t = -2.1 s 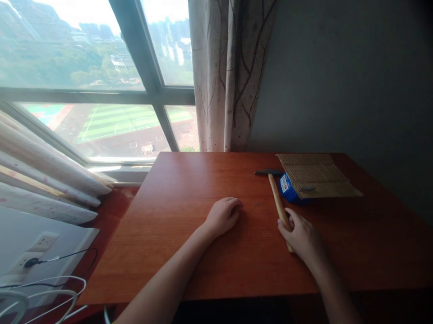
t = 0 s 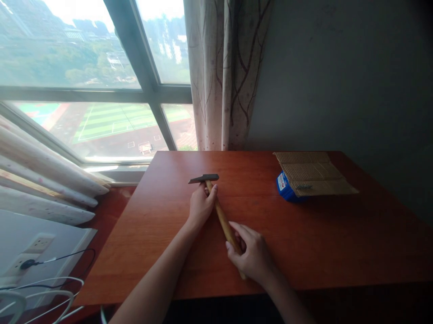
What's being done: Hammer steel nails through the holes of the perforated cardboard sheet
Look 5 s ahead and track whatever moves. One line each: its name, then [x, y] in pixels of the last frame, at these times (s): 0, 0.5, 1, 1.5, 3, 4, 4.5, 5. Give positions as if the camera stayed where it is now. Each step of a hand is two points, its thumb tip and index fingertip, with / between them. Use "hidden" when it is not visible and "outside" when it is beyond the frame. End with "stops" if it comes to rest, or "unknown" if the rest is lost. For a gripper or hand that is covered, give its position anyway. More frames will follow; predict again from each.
wooden-handled hammer: [221, 216] [180, 220] [166, 223] [151, 227] stops
perforated cardboard sheet: [312, 173] [312, 173] [312, 173] [312, 173] [312, 173] [298, 170] [235, 171] [229, 171]
blue plastic box: [286, 187] [286, 187] [286, 187] [286, 187] [286, 187] [273, 190] [224, 199] [219, 199]
left hand: [217, 186]/[213, 190] [177, 188]/[172, 196] unknown
right hand: [230, 245]/[227, 224] [235, 234]/[229, 229] [236, 233]/[229, 231] [237, 233]/[229, 231] [258, 222]/[251, 218] [313, 181]/[301, 175] unknown

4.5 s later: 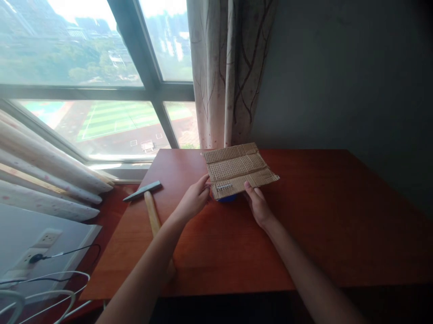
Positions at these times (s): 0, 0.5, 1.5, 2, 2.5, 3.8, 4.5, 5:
perforated cardboard sheet: [238, 169] [232, 169] [229, 169] [231, 170] [233, 167] [232, 168] [238, 169] [236, 171]
blue plastic box: [227, 197] [222, 197] [216, 197] stops
left hand: [210, 190]/[216, 176] [204, 188]/[208, 177] [203, 180]/[206, 177] [203, 181]/[206, 178] [204, 181]/[206, 179] [202, 175]/[202, 175] [209, 184]/[211, 184] [208, 182]/[209, 182]

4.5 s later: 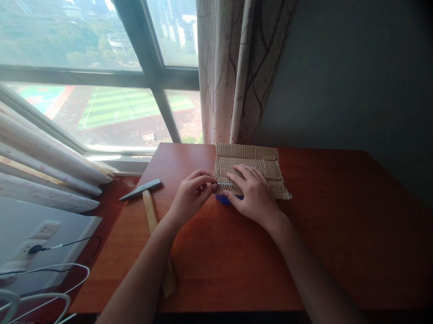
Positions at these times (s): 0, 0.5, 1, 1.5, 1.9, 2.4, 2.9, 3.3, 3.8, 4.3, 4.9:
steel nail: hidden [215, 185] [213, 183] [201, 178] [171, 206] [175, 209] hidden hidden hidden hidden hidden
steel nail: hidden hidden hidden hidden hidden hidden hidden [215, 188] [209, 176] [171, 206] hidden
left hand: [215, 185]/[218, 185] [215, 183]/[216, 183] [212, 182]/[213, 179] [199, 171]/[199, 168] [176, 198]/[178, 197] [177, 198]/[180, 194] [212, 187]/[213, 186] [213, 189]/[214, 188] [207, 171]/[207, 170] [170, 206]/[170, 203] [186, 188]/[186, 186]
right hand: [227, 190]/[226, 175] [224, 193]/[224, 176] [221, 194]/[222, 177] stops

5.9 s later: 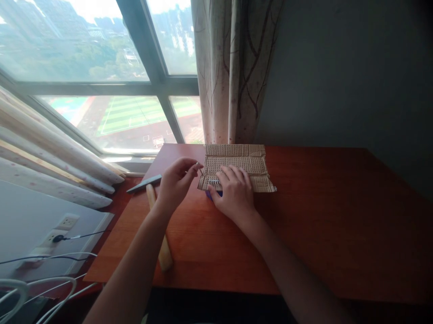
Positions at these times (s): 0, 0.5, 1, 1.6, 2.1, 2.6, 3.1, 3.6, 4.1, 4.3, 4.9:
steel nail: [201, 172] [171, 197] hidden hidden hidden hidden hidden hidden hidden hidden hidden
steel nail: hidden hidden hidden hidden [211, 182] [177, 168] [169, 195] hidden hidden hidden hidden
steel nail: hidden hidden hidden hidden hidden hidden hidden hidden hidden [211, 181] [181, 168]
left hand: [200, 167]/[200, 167] [168, 196]/[169, 195] [172, 190]/[172, 189] [203, 183]/[206, 182] [209, 183]/[211, 183] [175, 164]/[174, 163] [168, 194]/[169, 194] [167, 190]/[168, 189] [197, 185]/[199, 184] [207, 183]/[210, 180] [177, 165]/[176, 164]

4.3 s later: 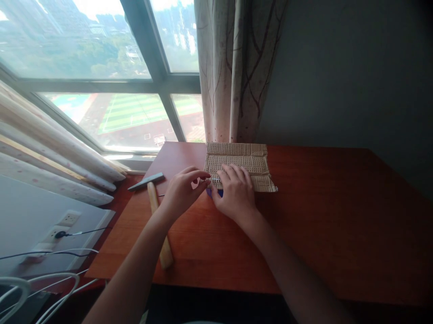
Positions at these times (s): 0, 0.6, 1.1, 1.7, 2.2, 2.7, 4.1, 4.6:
steel nail: [212, 180] [181, 167] [171, 193] hidden hidden hidden hidden hidden
steel nail: hidden hidden hidden hidden [213, 179] [213, 174] [165, 192] hidden
left hand: [207, 182]/[211, 179] [177, 163]/[177, 163] [169, 193]/[168, 191] [169, 187]/[169, 186] [210, 180]/[212, 179] [210, 171]/[211, 170] [164, 186]/[166, 183] [180, 185]/[183, 183]

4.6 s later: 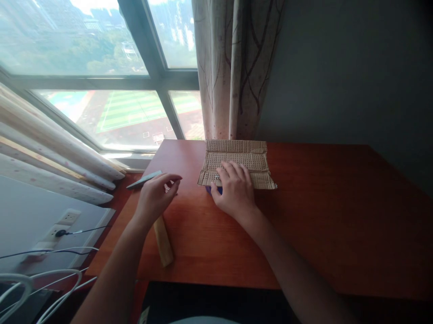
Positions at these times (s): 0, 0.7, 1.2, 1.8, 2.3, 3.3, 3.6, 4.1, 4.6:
steel nail: hidden [208, 164] [188, 177] [170, 190] hidden hidden hidden hidden hidden
steel nail: hidden hidden hidden hidden hidden [172, 167] [165, 186] stops
left hand: [179, 183]/[182, 181] [208, 166]/[210, 166] unknown

